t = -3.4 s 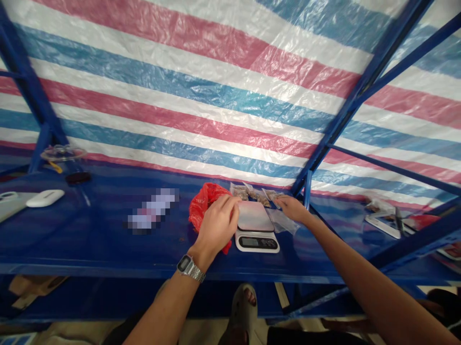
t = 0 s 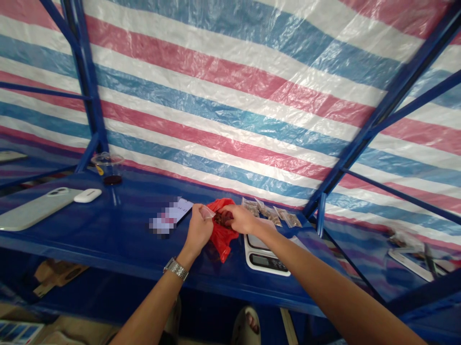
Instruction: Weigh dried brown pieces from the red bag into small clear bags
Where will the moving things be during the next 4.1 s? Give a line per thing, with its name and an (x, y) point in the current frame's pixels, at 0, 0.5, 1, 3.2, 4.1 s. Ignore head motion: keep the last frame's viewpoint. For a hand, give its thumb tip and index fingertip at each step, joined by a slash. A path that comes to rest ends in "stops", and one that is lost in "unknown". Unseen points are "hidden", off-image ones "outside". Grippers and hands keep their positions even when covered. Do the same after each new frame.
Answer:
small clear zip bag: (207, 212) (207, 210) (211, 206) (236, 213) (216, 223)
left hand: (209, 216)/(207, 208) (214, 212)/(209, 205) (213, 207)/(210, 193) unknown
right hand: (230, 223)/(218, 218) (230, 226)/(221, 218) (232, 216)/(227, 205) (240, 218)/(231, 203) (233, 215)/(226, 202)

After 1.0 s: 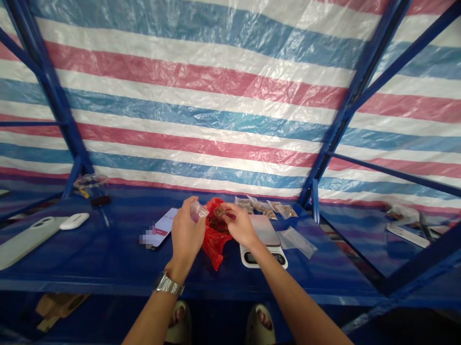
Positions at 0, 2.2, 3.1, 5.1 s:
small clear zip bag: (198, 211) (221, 214) (207, 227) (197, 224)
red plastic bag: (215, 231) (215, 231) (215, 221) (213, 219)
right hand: (224, 217)/(217, 207) (227, 219)/(216, 206) (225, 216)/(217, 204) (227, 234)/(214, 225)

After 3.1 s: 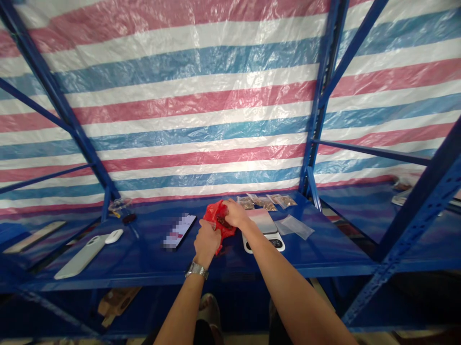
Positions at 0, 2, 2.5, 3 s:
small clear zip bag: (213, 227) (204, 225) (210, 235) (198, 222)
left hand: (217, 230)/(210, 226) (214, 230)/(211, 226) (212, 227)/(205, 227) (206, 224)/(200, 222)
right hand: (228, 216)/(220, 206) (232, 230)/(220, 225) (228, 231)/(217, 226) (231, 229)/(220, 222)

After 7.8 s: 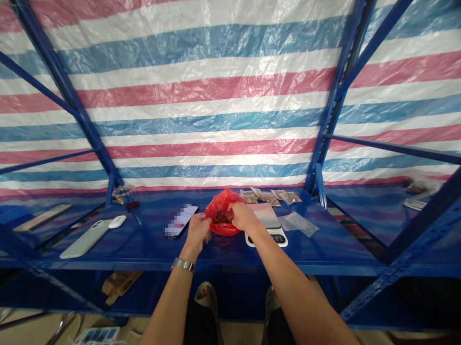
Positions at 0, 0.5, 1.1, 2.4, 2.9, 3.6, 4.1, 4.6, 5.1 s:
small clear zip bag: hidden (210, 229) (211, 213) (216, 210) (205, 208) (254, 204) (259, 209) stops
left hand: (212, 221)/(211, 223) (218, 220)/(216, 221) (216, 217)/(215, 216) (223, 214)/(218, 211) (212, 209)/(206, 202) (246, 211)/(236, 193) (229, 214)/(232, 211) (230, 211)/(224, 202) (226, 216)/(226, 211)
right hand: (234, 218)/(228, 214) (230, 221)/(221, 217) (227, 209)/(219, 205) (224, 208)/(210, 202) (224, 206)/(218, 194) (262, 198)/(255, 193) (273, 203)/(263, 200) (282, 197)/(274, 194) (271, 199)/(269, 200)

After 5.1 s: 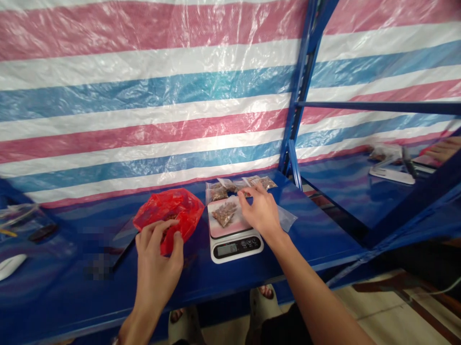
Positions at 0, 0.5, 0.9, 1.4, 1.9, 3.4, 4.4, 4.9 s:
small clear zip bag: (225, 214) (225, 214) (224, 201) (152, 234) (157, 238) (163, 234) (157, 231) (172, 223)
left hand: (177, 232)/(178, 224) (183, 230)/(188, 226) (200, 231)/(199, 218) (157, 234)/(153, 230) (161, 243)/(157, 242) (169, 233)/(165, 235) (170, 229)/(168, 227) (187, 221)/(180, 214)
right hand: (241, 193)/(240, 194) (242, 196)/(240, 199) (233, 191)/(232, 194) (168, 216)/(157, 219) (181, 224)/(178, 219) (188, 215)/(184, 213) (155, 231)/(149, 219) (231, 180)/(237, 177)

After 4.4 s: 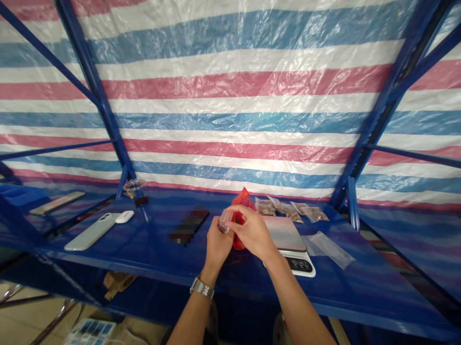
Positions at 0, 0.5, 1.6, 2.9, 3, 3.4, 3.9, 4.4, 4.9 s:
small clear zip bag: (225, 222) (247, 219) (275, 227) (280, 228) (280, 228) (276, 221) (257, 209) (216, 234) (218, 226)
left hand: (234, 224)/(231, 222) (260, 221)/(253, 214) (283, 231)/(269, 216) (284, 241)/(283, 216) (288, 247)/(285, 219) (297, 247)/(292, 222) (264, 212)/(262, 203) (224, 224)/(225, 232) (224, 209)/(223, 222)
right hand: (228, 221)/(225, 211) (297, 199)/(298, 199) (329, 213)/(329, 215) (312, 207)/(312, 211) (311, 206)/(311, 211) (302, 204)/(304, 209) (295, 199)/(301, 197) (231, 214)/(227, 212) (234, 215)/(230, 217)

